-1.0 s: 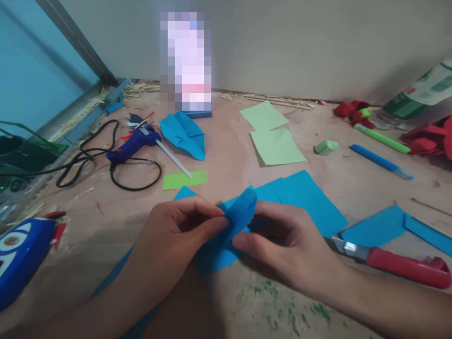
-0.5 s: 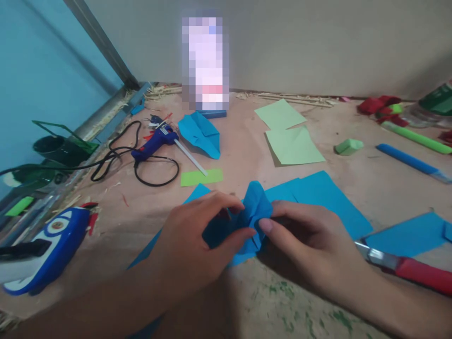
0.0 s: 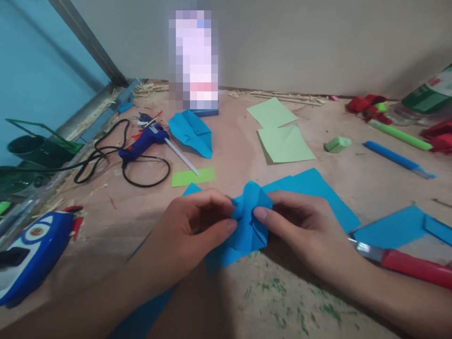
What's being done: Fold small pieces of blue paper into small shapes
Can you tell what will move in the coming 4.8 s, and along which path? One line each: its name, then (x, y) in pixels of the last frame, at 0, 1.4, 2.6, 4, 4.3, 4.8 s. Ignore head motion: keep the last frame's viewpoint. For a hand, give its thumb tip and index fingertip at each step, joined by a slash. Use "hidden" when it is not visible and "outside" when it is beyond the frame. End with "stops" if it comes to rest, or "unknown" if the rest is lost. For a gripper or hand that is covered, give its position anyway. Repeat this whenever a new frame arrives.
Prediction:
small folded blue paper: (250, 218) (243, 248) (236, 237) (259, 235) (258, 246) (255, 257)
left hand: (238, 220)/(238, 219) (238, 225)/(241, 227) (228, 215)/(234, 215) (251, 237)/(253, 226) (252, 243)/(253, 228) (255, 246)/(257, 231)
right hand: (248, 215)/(253, 222) (243, 226)/(238, 236) (246, 226)/(249, 230) (244, 237)/(263, 206) (246, 230)/(249, 219) (259, 240)/(261, 243)

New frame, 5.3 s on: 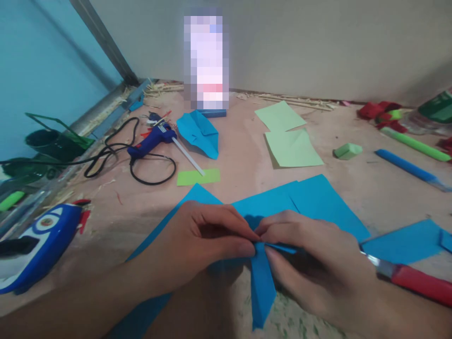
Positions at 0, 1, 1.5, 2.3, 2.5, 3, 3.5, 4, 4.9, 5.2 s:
small folded blue paper: (263, 269) (256, 263) (254, 238) (258, 239) (257, 239) (258, 240) (260, 238) (262, 247) (263, 257) (254, 251)
left hand: (261, 252)/(264, 243) (260, 249)/(246, 244) (249, 223)/(241, 221) (254, 228)/(247, 224) (250, 227)/(249, 214) (249, 228)/(253, 222) (251, 224)/(248, 219) (253, 234)/(257, 226) (254, 239)/(255, 238) (247, 231)/(253, 231)
right hand: (264, 243)/(257, 252) (247, 242)/(255, 252) (263, 227)/(262, 217) (263, 225)/(261, 230) (260, 225)/(260, 234) (259, 226)/(257, 233) (257, 224)/(264, 224) (254, 230)/(262, 232) (252, 232)/(259, 240) (258, 225)/(255, 221)

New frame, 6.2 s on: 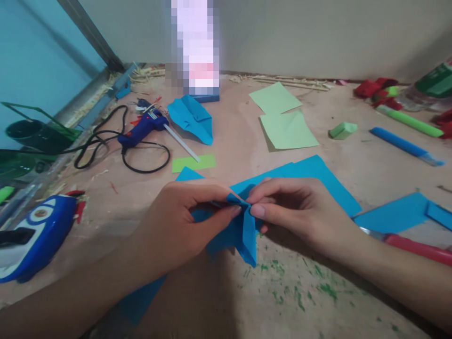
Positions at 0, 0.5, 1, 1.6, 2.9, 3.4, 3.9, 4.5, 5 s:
small folded blue paper: (245, 226) (254, 223) (255, 230) (239, 233) (256, 228) (258, 229) (252, 234) (246, 234) (246, 236)
left hand: (239, 208)/(245, 216) (244, 210)/(252, 202) (245, 211)/(246, 205) (231, 212)/(226, 231) (248, 209)/(249, 211) (247, 212)/(251, 215) (240, 216)/(248, 219) (231, 219)/(244, 222) (231, 222)/(245, 234)
right hand: (246, 212)/(248, 210) (257, 200)/(259, 199) (254, 209)/(255, 206) (243, 212)/(246, 214) (245, 208)/(247, 215) (248, 210)/(249, 219) (253, 216)/(247, 225) (257, 217)/(244, 221) (256, 218)/(243, 227)

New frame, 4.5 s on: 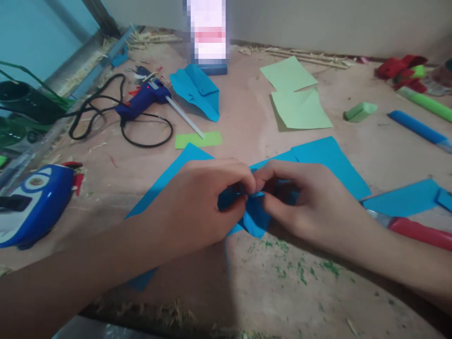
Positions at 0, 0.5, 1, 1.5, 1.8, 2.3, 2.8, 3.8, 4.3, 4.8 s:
small folded blue paper: (255, 211) (255, 212) (254, 213) (255, 212) (256, 214) (266, 205) (269, 204) (277, 210) (270, 213) (268, 199)
left hand: (240, 195)/(254, 199) (239, 199)/(254, 210) (247, 196)/(244, 204) (243, 193)/(243, 202) (246, 193)/(250, 202) (252, 189)/(255, 185) (257, 193)/(264, 186) (262, 195)/(261, 200) (261, 193)/(260, 197) (258, 188)/(253, 192)
right hand: (266, 195)/(253, 198) (266, 196)/(252, 204) (262, 200)/(253, 203) (273, 201)/(249, 197) (270, 198)/(251, 200) (264, 184)/(261, 192) (260, 190)/(259, 198) (263, 196)/(270, 204) (261, 194)/(260, 200) (262, 184)/(263, 192)

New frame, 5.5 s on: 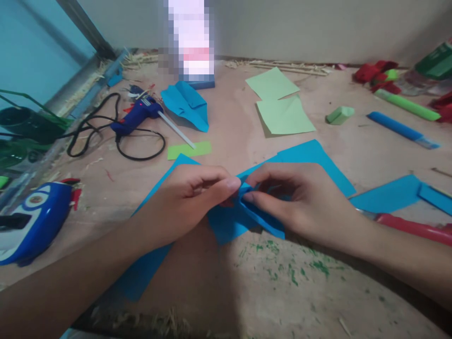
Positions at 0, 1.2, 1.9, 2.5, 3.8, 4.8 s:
small folded blue paper: (253, 207) (247, 211) (242, 213) (247, 212) (244, 203) (246, 199)
left hand: (240, 181)/(236, 204) (233, 190)/(235, 204) (223, 197)/(219, 208) (239, 194)/(237, 204) (215, 231)/(235, 223) (243, 241)/(246, 210)
right hand: (245, 194)/(242, 199) (248, 194)/(238, 195) (250, 198)/(240, 202) (256, 199)/(246, 207) (250, 188)/(254, 202) (251, 190)/(255, 201)

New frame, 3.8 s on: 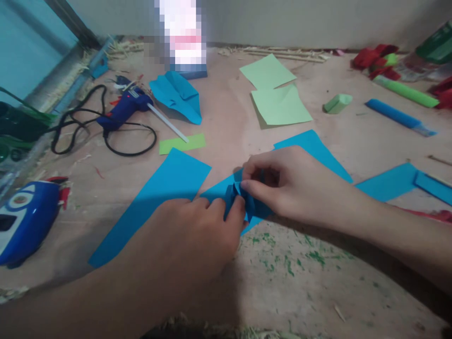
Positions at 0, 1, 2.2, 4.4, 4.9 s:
left hand: (211, 225)/(231, 217) (239, 234)/(242, 204) (231, 245)/(232, 197) (225, 226)/(231, 193) unknown

